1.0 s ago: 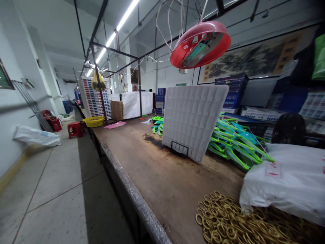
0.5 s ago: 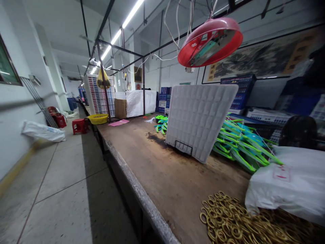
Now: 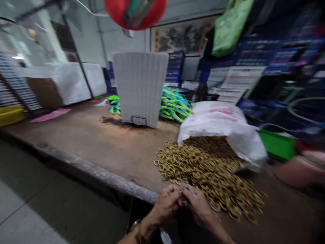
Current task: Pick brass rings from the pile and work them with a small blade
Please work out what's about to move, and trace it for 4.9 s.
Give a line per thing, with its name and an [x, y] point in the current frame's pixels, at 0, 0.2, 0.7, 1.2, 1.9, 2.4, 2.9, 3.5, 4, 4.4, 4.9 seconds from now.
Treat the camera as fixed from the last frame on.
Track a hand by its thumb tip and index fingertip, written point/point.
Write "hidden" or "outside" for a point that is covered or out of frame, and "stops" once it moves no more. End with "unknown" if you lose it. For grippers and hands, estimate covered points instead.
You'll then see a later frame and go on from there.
small blade with white-wrapped handle: [191, 190] [196, 196] [192, 212] [189, 212] [177, 185] [188, 187] [204, 200] [198, 199] [189, 205] [189, 206] [188, 208]
handful of brass rings: hidden [184, 201] [187, 207] [185, 210] [169, 216] [172, 210] [189, 203] [188, 205] [187, 204] [187, 203] [185, 204]
left hand: [183, 190]/[182, 199] [183, 196]/[182, 205] [187, 205]/[184, 213] [186, 207]/[183, 215] [174, 200]/[175, 205] [176, 194]/[175, 200] [190, 199]/[186, 207] [189, 201]/[188, 211] [189, 199]/[185, 208] [189, 200]/[185, 209] [186, 204]/[183, 211]
right hand: [183, 187]/[182, 194] [186, 193]/[185, 201] [196, 220]/[187, 215] [197, 223]/[186, 213] [183, 190]/[180, 185] [189, 191]/[186, 191] [193, 198]/[195, 206] [191, 198]/[190, 206] [192, 210]/[187, 210] [191, 211]/[187, 212] [191, 214]/[185, 214]

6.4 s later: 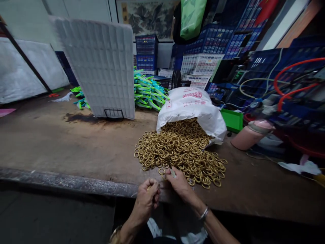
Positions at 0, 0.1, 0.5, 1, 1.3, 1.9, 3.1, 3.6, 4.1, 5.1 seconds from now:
small blade with white-wrapped handle: [173, 172] [173, 173] [177, 176] [174, 178] [173, 178] [166, 188] [161, 169] [173, 173] [174, 175] [165, 187]
handful of brass rings: [150, 189] [151, 187] [159, 187] [159, 188] [163, 186] [160, 188] [149, 199] [155, 186] [157, 188] [160, 187]
brass ring: [164, 176] [165, 177] [168, 184] hidden hidden hidden hidden hidden hidden hidden
left hand: [158, 182]/[157, 187] [161, 182]/[160, 182] [167, 185]/[169, 181] [169, 184]/[167, 190] [165, 184]/[165, 192] [162, 183]/[161, 191] [152, 184]/[155, 188] [163, 183]/[162, 179] [163, 186]/[165, 187] [162, 181]/[163, 187]

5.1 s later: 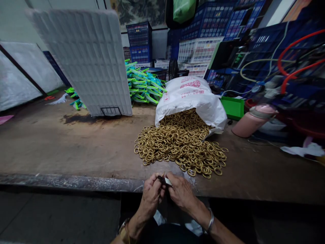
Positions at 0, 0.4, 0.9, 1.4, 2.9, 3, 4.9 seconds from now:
small blade with white-wrapped handle: [166, 180] [165, 180] [165, 163] [159, 163] [185, 165] [185, 166] [176, 167]
handful of brass rings: [161, 180] [158, 181] [157, 196] [151, 192] [160, 174] [161, 173] [163, 181]
left hand: [162, 175]/[164, 180] [162, 176]/[162, 183] [159, 183]/[162, 191] [152, 178]/[155, 182] [167, 170]/[169, 175] [168, 170]/[169, 175] [164, 174]/[163, 177]
right hand: [172, 186]/[165, 183] [172, 183]/[166, 182] [170, 167]/[166, 165] [165, 166]/[162, 162] [178, 164]/[178, 168] [178, 163]/[177, 168] [170, 166]/[171, 174]

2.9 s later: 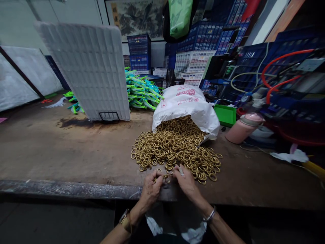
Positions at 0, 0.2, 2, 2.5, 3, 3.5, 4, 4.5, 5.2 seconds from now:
small blade with white-wrapped handle: [181, 170] [181, 172] [171, 172] [168, 174] [169, 176] [169, 176] [168, 180] [167, 175] [169, 180]
handful of brass rings: [156, 180] [156, 179] [158, 186] [154, 191] [154, 190] [154, 190] [157, 187] [156, 188] [158, 184]
left hand: [163, 176]/[165, 181] [164, 175]/[165, 181] [160, 179]/[159, 183] [157, 177]/[158, 182] [156, 176]/[158, 182] [156, 180]/[153, 184] [156, 180]/[155, 185] [160, 182]/[160, 185] [160, 179]/[157, 182]
right hand: [173, 170]/[174, 174] [174, 169]/[173, 173] [166, 171]/[167, 179] [160, 176]/[161, 184] [160, 179]/[161, 183] [161, 181]/[163, 182] [161, 180]/[161, 181] [161, 177]/[162, 182] [165, 178]/[163, 183]

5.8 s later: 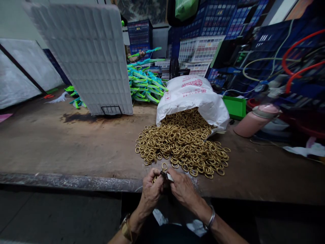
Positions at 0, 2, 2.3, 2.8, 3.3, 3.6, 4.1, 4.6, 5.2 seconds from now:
small blade with white-wrapped handle: [168, 176] [182, 172] [183, 173] [180, 172] [184, 172] [176, 182] [177, 171] [171, 164] [186, 160]
brass ring: hidden [172, 176] [172, 181] [174, 181] [176, 180] [173, 183] [180, 187] [165, 184] hidden
left hand: [165, 174]/[161, 178] [168, 181]/[164, 174] [171, 175]/[170, 177] [175, 178]/[174, 184] [177, 181]/[178, 188] [175, 181]/[173, 185] [179, 187]/[179, 193] [164, 177]/[167, 181] [170, 165]/[167, 165]
right hand: [175, 182]/[167, 179] [175, 175]/[177, 179] [175, 179]/[177, 181] [173, 172]/[175, 181] [177, 173]/[177, 179] [183, 188]/[177, 186] [182, 175]/[177, 172] [179, 167]/[173, 164] [177, 160]/[177, 164]

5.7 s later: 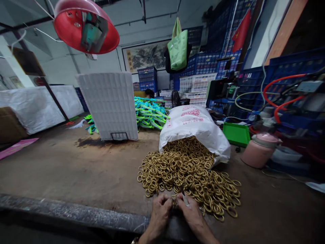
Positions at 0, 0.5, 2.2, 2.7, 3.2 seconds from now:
left hand: [174, 198]/[172, 205] [172, 195]/[168, 196] [172, 197]/[171, 202] [175, 198]/[170, 205] [173, 198]/[171, 206]

